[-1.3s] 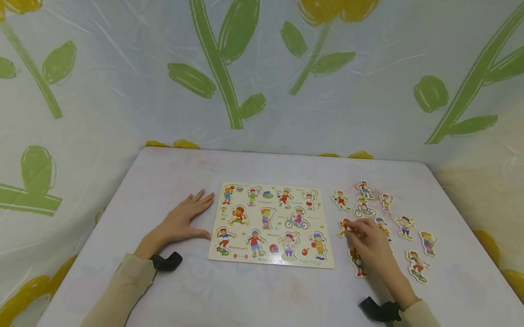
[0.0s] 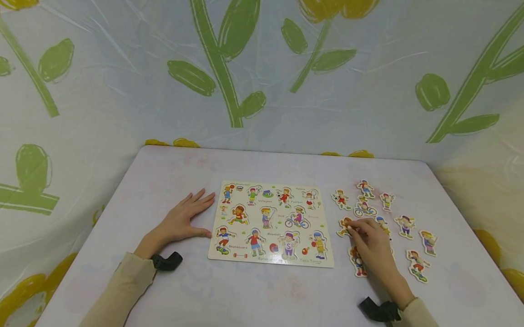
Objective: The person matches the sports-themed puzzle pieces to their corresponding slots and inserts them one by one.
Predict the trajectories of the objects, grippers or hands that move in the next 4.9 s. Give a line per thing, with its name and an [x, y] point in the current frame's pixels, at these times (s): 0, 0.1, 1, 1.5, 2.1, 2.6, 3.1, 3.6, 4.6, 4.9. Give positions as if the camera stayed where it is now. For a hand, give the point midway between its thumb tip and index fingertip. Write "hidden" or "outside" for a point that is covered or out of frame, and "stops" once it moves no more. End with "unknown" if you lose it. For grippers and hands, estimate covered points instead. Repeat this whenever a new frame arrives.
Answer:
running child puzzle piece: [346, 227] [345, 227] [342, 220] [329, 215] [308, 207] [293, 204] [274, 201] [257, 203] [238, 213] [237, 215]
right hand: [357, 228] [357, 228] [353, 220] [341, 214] [318, 208] [303, 204] [283, 201] [265, 202] [248, 212] [246, 213]

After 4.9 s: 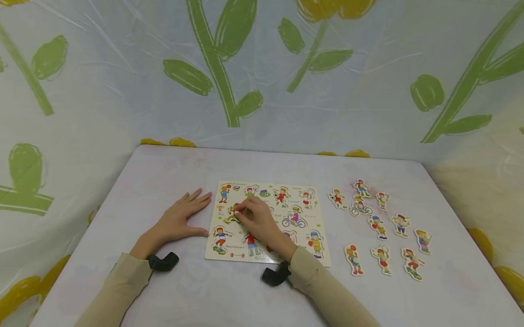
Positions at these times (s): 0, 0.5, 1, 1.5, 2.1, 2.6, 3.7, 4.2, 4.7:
right hand: [243, 212] [242, 214] [242, 215] [241, 213] [254, 207] [282, 187] [336, 172] [347, 180] [346, 195]

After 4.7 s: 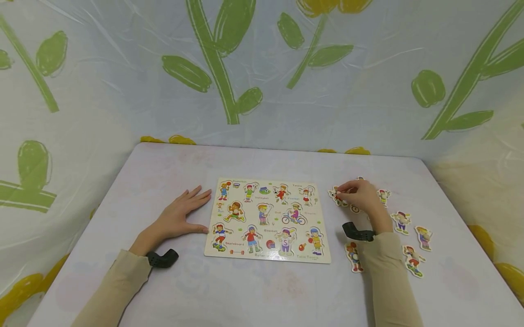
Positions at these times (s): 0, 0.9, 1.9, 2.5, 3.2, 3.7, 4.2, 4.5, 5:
soccer player puzzle piece: [337, 195] [335, 194] [315, 191] [297, 190] [281, 193] stops
right hand: [346, 192] [346, 192] [325, 188] [307, 186] [290, 189] [290, 191] [289, 192] [290, 184] [318, 169]

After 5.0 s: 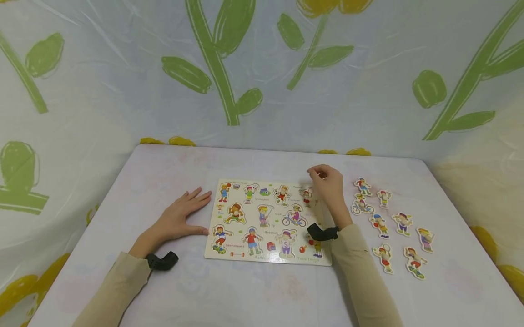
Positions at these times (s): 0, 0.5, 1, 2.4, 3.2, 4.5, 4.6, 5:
roller skater puzzle piece: [362, 186] [362, 186] [362, 186] [359, 180] [351, 171] [302, 169] [297, 170] [282, 182]
right hand: [319, 170] [354, 167] [372, 177] [368, 175] [359, 166] [308, 166] [303, 168] [287, 180]

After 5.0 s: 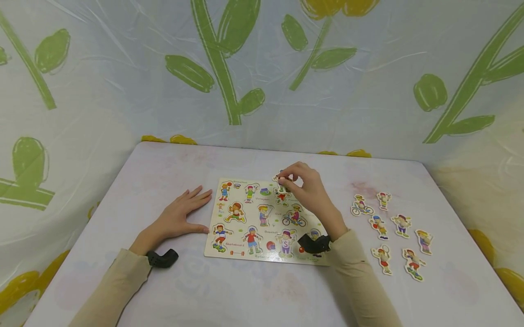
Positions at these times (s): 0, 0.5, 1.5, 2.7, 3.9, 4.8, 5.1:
roller skater puzzle piece: [283, 182] [268, 200] [254, 236] [252, 242] stops
right hand: [288, 180] [272, 197] [259, 234] [257, 241] [285, 192] [344, 180] [359, 188]

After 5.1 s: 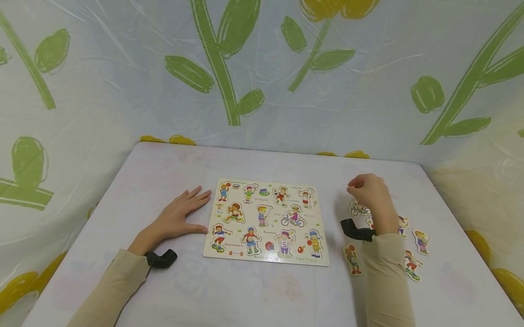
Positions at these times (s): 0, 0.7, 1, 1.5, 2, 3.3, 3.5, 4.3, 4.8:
cyclist puzzle piece: [359, 207] [360, 207] [360, 206] [358, 202] [349, 198] [311, 199] [305, 201] [292, 215] [292, 216]
right hand: [357, 188] [368, 209] [368, 209] [363, 205] [354, 199] [321, 201] [315, 204] [301, 218] [301, 219]

